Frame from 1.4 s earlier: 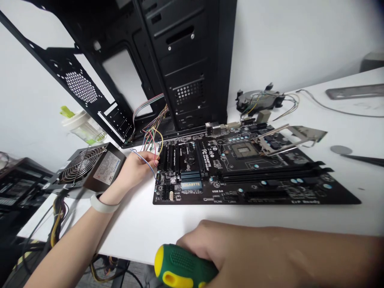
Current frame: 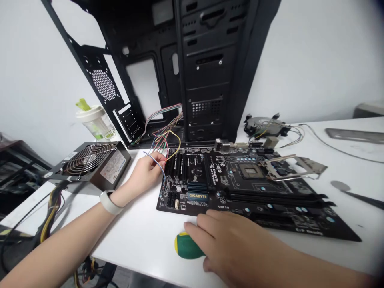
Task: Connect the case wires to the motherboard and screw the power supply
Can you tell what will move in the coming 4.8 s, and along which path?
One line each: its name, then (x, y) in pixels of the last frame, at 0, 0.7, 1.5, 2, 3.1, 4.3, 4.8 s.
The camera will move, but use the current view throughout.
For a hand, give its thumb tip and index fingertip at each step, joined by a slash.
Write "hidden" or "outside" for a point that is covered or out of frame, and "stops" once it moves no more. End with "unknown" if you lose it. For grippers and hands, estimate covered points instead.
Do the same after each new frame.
green and yellow screwdriver: (193, 246) (219, 246) stops
left hand: (165, 163)/(165, 166) (163, 159)/(167, 160) (157, 162)/(162, 165) (163, 160)/(158, 147) (162, 156)/(162, 160) (167, 164)/(164, 165) (168, 164)/(164, 165)
right hand: (200, 257)/(195, 241) (163, 159)/(163, 160) (175, 154)/(169, 155) (164, 160)/(159, 159) (169, 156)/(168, 157) stops

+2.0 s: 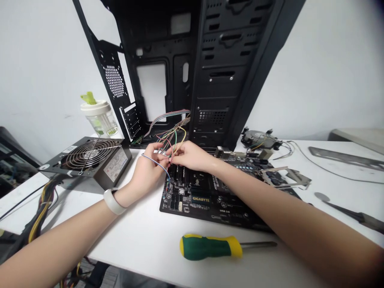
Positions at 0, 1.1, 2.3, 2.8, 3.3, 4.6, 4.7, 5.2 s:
left hand: (168, 161)/(164, 147) (167, 157)/(167, 161) (172, 166)/(168, 166) (172, 165)/(169, 166) (172, 167)/(169, 168) (169, 167)/(167, 171) stops
right hand: (169, 161)/(164, 160) (174, 157)/(172, 158) stops

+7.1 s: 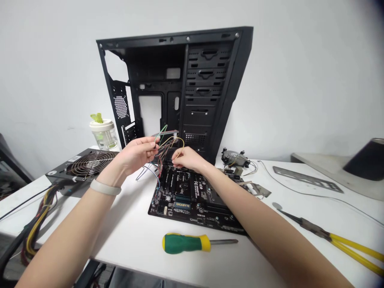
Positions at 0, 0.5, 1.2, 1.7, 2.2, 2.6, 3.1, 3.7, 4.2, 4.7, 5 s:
left hand: (160, 146)/(157, 143) (160, 152)/(154, 152) (161, 166)/(156, 167) (165, 166)/(161, 168) (159, 168)/(157, 170) (161, 168)/(157, 170) (158, 171)/(158, 172) (161, 170)/(156, 174) (163, 170)/(157, 174) (164, 167)/(157, 171) (163, 168)/(159, 170)
right hand: (173, 163)/(173, 161) (165, 169)/(165, 168) (165, 168)/(164, 168) (166, 169)/(164, 169) (167, 169)/(164, 169) (168, 169)/(164, 169) (168, 167)/(163, 169) (168, 171)/(165, 173) (167, 170)/(162, 172) (174, 161)/(170, 146) (168, 166)/(164, 166)

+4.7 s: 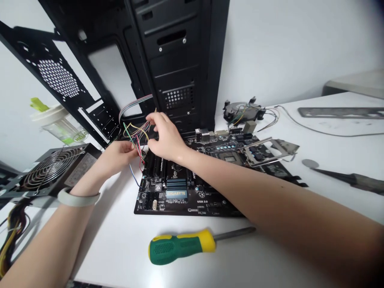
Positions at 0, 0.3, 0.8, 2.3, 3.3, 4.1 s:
left hand: (143, 151)/(137, 158) (141, 153)/(138, 157) (143, 154)/(138, 158) (145, 154)/(142, 153) (145, 156)/(144, 154) (143, 159)/(141, 160)
right hand: (154, 140)/(144, 121) (146, 150)/(143, 151) (146, 154)/(148, 154) (147, 151)/(147, 154) (148, 150)/(148, 151) (153, 150)/(146, 150)

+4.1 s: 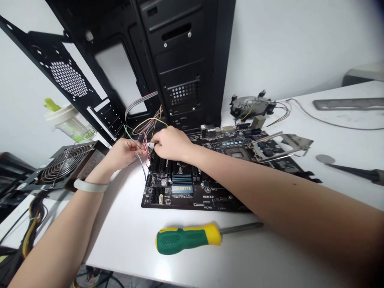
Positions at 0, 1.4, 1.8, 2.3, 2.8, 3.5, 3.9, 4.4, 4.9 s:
left hand: (149, 155)/(147, 156) (145, 156)/(149, 159) (146, 156)/(147, 160) (146, 153)/(146, 158) (146, 153)/(149, 157) (144, 156)/(147, 155) (147, 154)/(149, 156) (145, 145)/(145, 148) (147, 145)/(147, 148)
right hand: (158, 146)/(151, 147) (155, 149)/(151, 148) (156, 149)/(153, 149) (156, 148)/(150, 148) (167, 127)/(159, 125) (159, 144)/(152, 143) (154, 149)/(151, 151) (135, 150)/(151, 151) (150, 139)/(154, 145)

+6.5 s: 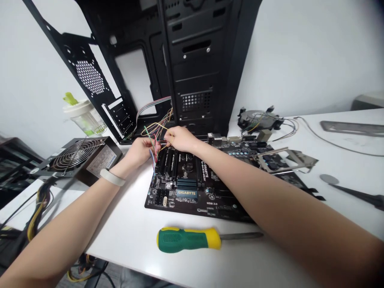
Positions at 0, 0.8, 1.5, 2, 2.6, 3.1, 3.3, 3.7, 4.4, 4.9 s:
left hand: (164, 148)/(159, 151) (163, 150)/(157, 154) (158, 146)/(160, 149) (156, 150)/(161, 139) (158, 147)/(159, 141) (159, 148)/(161, 141) (158, 150)/(162, 146) (165, 150)/(164, 150) (166, 147)/(162, 150) (160, 150)/(157, 149)
right hand: (167, 137)/(164, 143) (166, 139)/(164, 141) (163, 145)/(164, 144) (166, 144)/(162, 141) (167, 143)/(163, 145) (160, 144)/(161, 143) (160, 143)/(160, 143) (161, 142)/(161, 145) (162, 145)/(165, 146) (156, 146)/(160, 144)

